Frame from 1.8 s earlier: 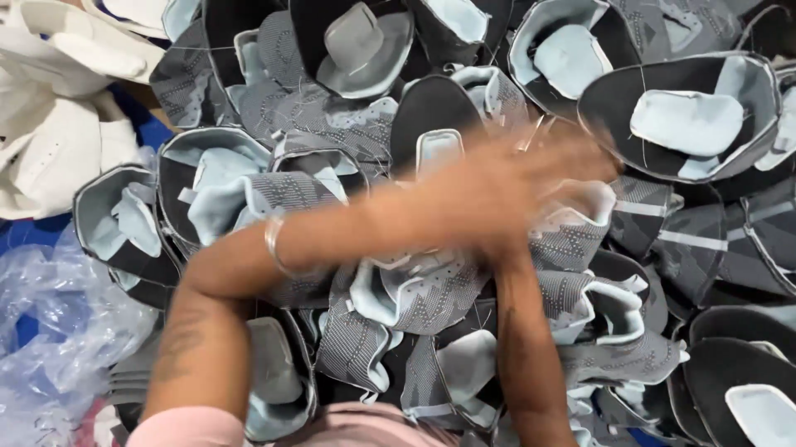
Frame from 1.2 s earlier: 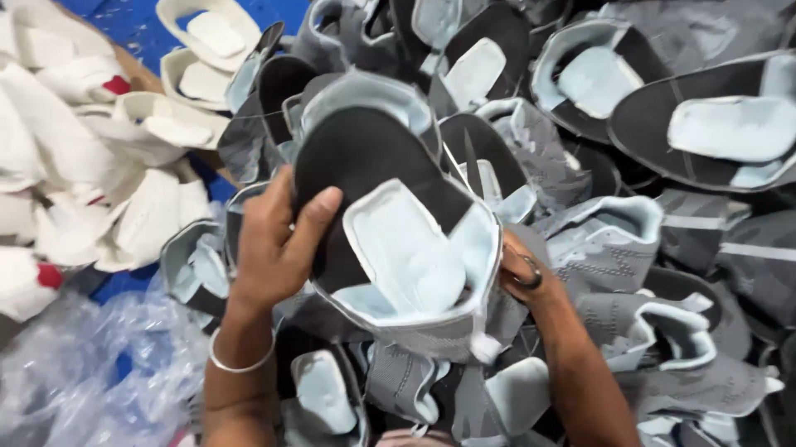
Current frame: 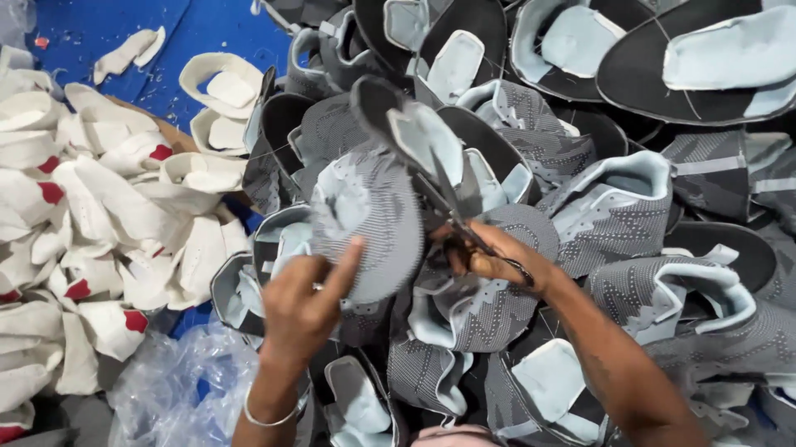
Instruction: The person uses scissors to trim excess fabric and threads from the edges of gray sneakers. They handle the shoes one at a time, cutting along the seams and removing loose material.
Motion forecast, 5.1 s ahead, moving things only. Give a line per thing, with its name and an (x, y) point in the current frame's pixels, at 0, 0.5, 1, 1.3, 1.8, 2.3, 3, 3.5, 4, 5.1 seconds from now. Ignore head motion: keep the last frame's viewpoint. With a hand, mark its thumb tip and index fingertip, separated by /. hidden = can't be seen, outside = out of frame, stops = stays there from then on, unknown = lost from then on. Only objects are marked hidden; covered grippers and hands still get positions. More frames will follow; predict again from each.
large metal scissors: (460, 226) (468, 235) (442, 246) (458, 229) (485, 201) (487, 205) (472, 276) (475, 281) (464, 265) (469, 261)
gray knit sneaker upper: (367, 223) (346, 238) (338, 117) (450, 190) (388, 267) (411, 238) (408, 243) (401, 239) (416, 234) (403, 235)
gray knit sneaker upper: (417, 143) hidden hidden hidden (511, 137) stops
left hand: (333, 271)/(358, 239) (276, 230)/(276, 232) (251, 177)/(261, 163) (339, 230)/(344, 240) (312, 228)/(325, 199) (388, 205)/(391, 178) (425, 229)/(417, 224) (412, 213)/(406, 212) (410, 230)/(406, 228) (398, 222)/(395, 219)
right hand: (479, 268)/(435, 236) (461, 279)/(453, 244) (498, 272)/(421, 284) (497, 261)/(422, 263) (504, 250)/(458, 220) (466, 252)/(464, 207) (506, 298)/(474, 291) (489, 303)/(476, 298) (482, 263)/(465, 280) (504, 262)/(470, 283)

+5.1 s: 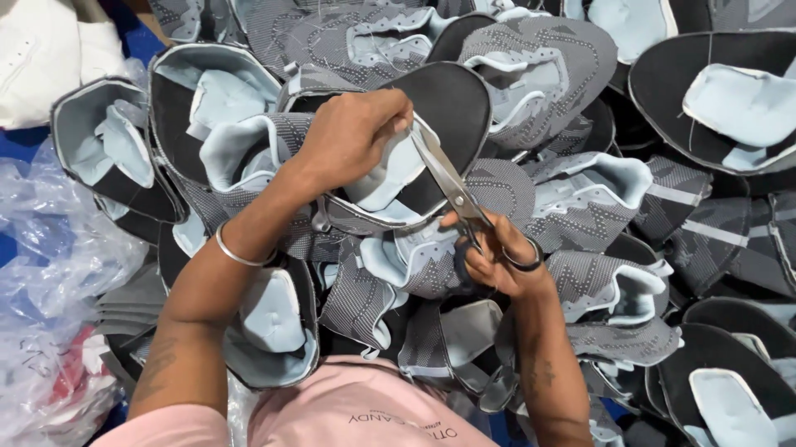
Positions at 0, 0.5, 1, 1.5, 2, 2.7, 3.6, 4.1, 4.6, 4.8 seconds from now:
large metal scissors: (460, 201) (458, 199) (490, 182) (505, 120) (478, 316) (452, 235) (450, 250) (453, 241) (444, 240) (440, 232)
gray knit sneaker upper: (410, 147) (413, 148) (408, 148) (412, 145) (434, 188) (403, 196) (414, 191) stops
left hand: (401, 123)/(398, 118) (402, 121)/(399, 113) (384, 77)/(377, 62) (285, 9)/(281, 16) (365, 138)/(380, 96) (410, 184)/(400, 172) (418, 165)/(406, 160) (394, 140)/(394, 138) (388, 169)/(384, 166) (387, 169)/(382, 162)
right hand: (507, 218)/(446, 222) (500, 220)/(446, 219) (489, 227)/(472, 203) (460, 159)/(475, 124) (462, 293)/(460, 271) (432, 258)/(432, 251) (495, 263)/(444, 284) (481, 261)/(448, 273) (484, 251)/(441, 275) (480, 246)/(436, 271)

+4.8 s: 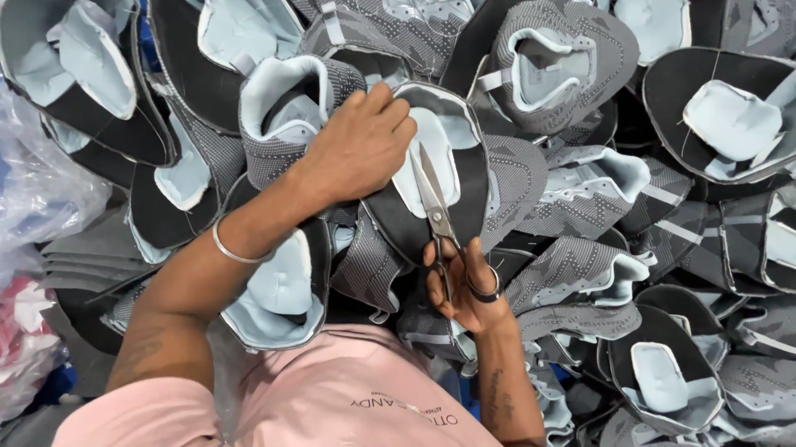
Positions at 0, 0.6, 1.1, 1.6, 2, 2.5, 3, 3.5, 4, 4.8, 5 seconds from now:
large metal scissors: (439, 220) (432, 214) (449, 231) (457, 243) (453, 248) (450, 239) (446, 235) (464, 237) (461, 217) (572, 251) (638, 195)
gray knit sneaker upper: (427, 174) (426, 172) (425, 174) (432, 168) (477, 146) (471, 152) (474, 152) (480, 150) (479, 140) (500, 132) (502, 135)
left hand: (398, 146)/(394, 138) (407, 138)/(398, 127) (365, 82)/(363, 68) (427, 142)/(424, 126) (420, 132)/(434, 123) (409, 123)/(431, 128) (405, 123)/(432, 116) (414, 128)/(424, 143) (384, 127)/(422, 148) (411, 129)/(428, 139) (425, 142)/(435, 145)
right hand: (480, 239)/(429, 258) (477, 237)/(414, 242) (484, 256)/(433, 260) (468, 294)/(436, 275) (470, 300)/(422, 268) (485, 281)/(430, 270) (479, 279)/(427, 265) (432, 265)/(473, 244) (425, 245)/(478, 223) (516, 237)/(544, 238) (553, 189)/(588, 172)

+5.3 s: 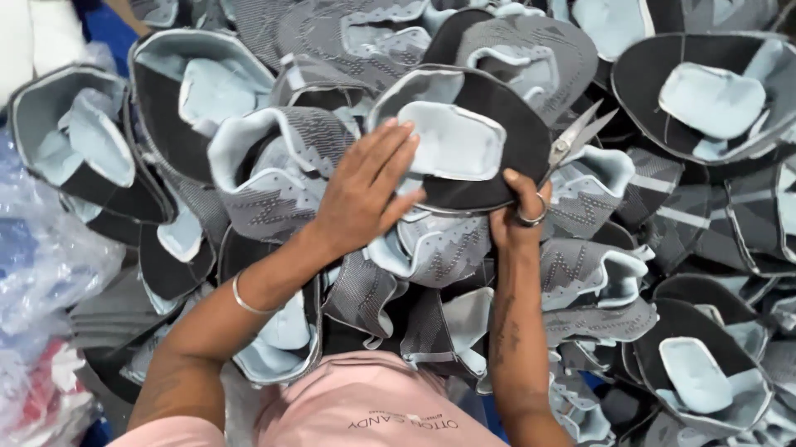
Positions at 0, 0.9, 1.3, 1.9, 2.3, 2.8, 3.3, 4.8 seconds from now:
large metal scissors: (558, 151) (550, 159) (557, 162) (531, 156) (480, 246) (448, 248) (444, 247) (564, 188)
gray knit sneaker upper: (460, 139) (457, 159) (425, 209) (407, 166) (421, 172) (431, 174) (422, 175) (412, 162)
left hand: (407, 179)/(409, 135) (434, 163)/(444, 164) (451, 155)/(457, 132) (413, 184)/(406, 175) (427, 176)/(420, 166) (415, 170)/(417, 163) (422, 165)/(437, 155) (376, 211)/(382, 160)
right hand: (507, 176)/(513, 139) (503, 206)/(502, 145) (532, 214)/(508, 164) (470, 194)/(487, 151) (512, 291)/(462, 276) (474, 278)/(433, 274) (467, 275)/(427, 271) (540, 215)/(527, 185)

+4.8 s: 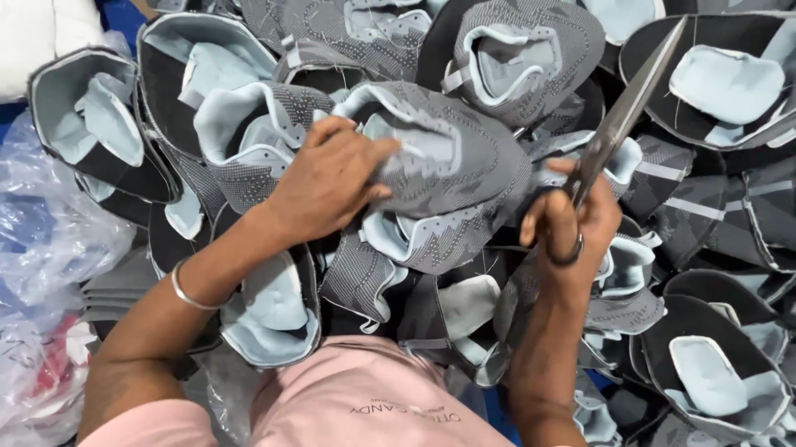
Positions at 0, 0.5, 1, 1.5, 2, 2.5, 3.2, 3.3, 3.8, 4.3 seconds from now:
large metal scissors: (585, 171) (474, 136) (538, 137) (559, 124) (461, 156) (447, 153) (485, 157) (460, 158) (472, 157) (544, 135)
gray knit sneaker upper: (423, 149) (406, 161) (408, 134) (452, 144) (409, 128) (404, 124) (393, 89) (393, 81) (398, 88) (422, 162)
left hand: (388, 198)/(392, 147) (383, 155)/(373, 117) (385, 102)/(415, 61) (480, 174)/(472, 111) (423, 134)/(427, 103) (424, 153)/(429, 129) (362, 85)/(349, 74) (362, 88)/(343, 75) (371, 123)/(361, 103) (377, 128)/(381, 88)
right hand: (555, 199)/(547, 171) (450, 155)/(476, 143) (482, 161)/(506, 142) (513, 157)/(518, 130) (446, 170)/(480, 135) (442, 173)/(465, 137) (451, 177)/(469, 148) (433, 187)/(450, 153) (444, 174)/(471, 160) (492, 172)/(493, 142)

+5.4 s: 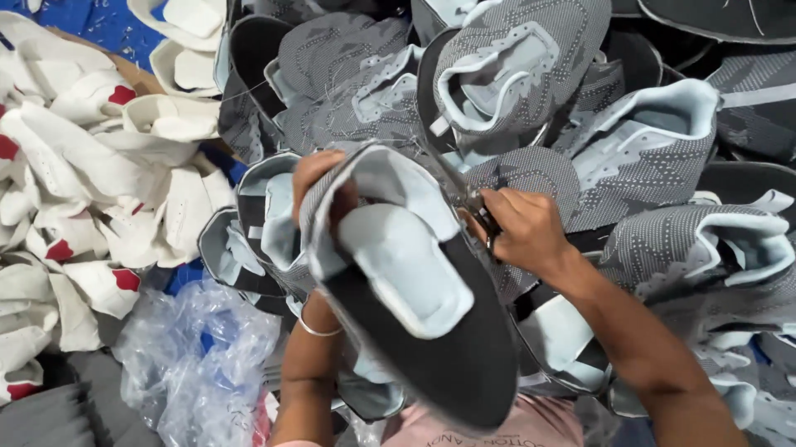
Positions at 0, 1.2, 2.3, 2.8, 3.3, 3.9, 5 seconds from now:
large metal scissors: (473, 205) (603, 116) (571, 123) (533, 162) (454, 204) (449, 207) (470, 194)
gray knit sneaker upper: (408, 276) (453, 174) (459, 186) (431, 204) (395, 222) (398, 220) (410, 230)
left hand: (374, 197)/(344, 168) (332, 193)/(355, 150) (438, 197)/(423, 164) (365, 160)/(364, 158) (340, 161)/(349, 154) (342, 160)/(353, 156) (345, 167)/(356, 161)
right hand: (474, 218)/(479, 192) (571, 162)/(557, 117) (512, 187)/(518, 139) (489, 179)/(521, 136) (474, 210)/(458, 178) (498, 210)/(456, 179) (474, 202)/(468, 177)

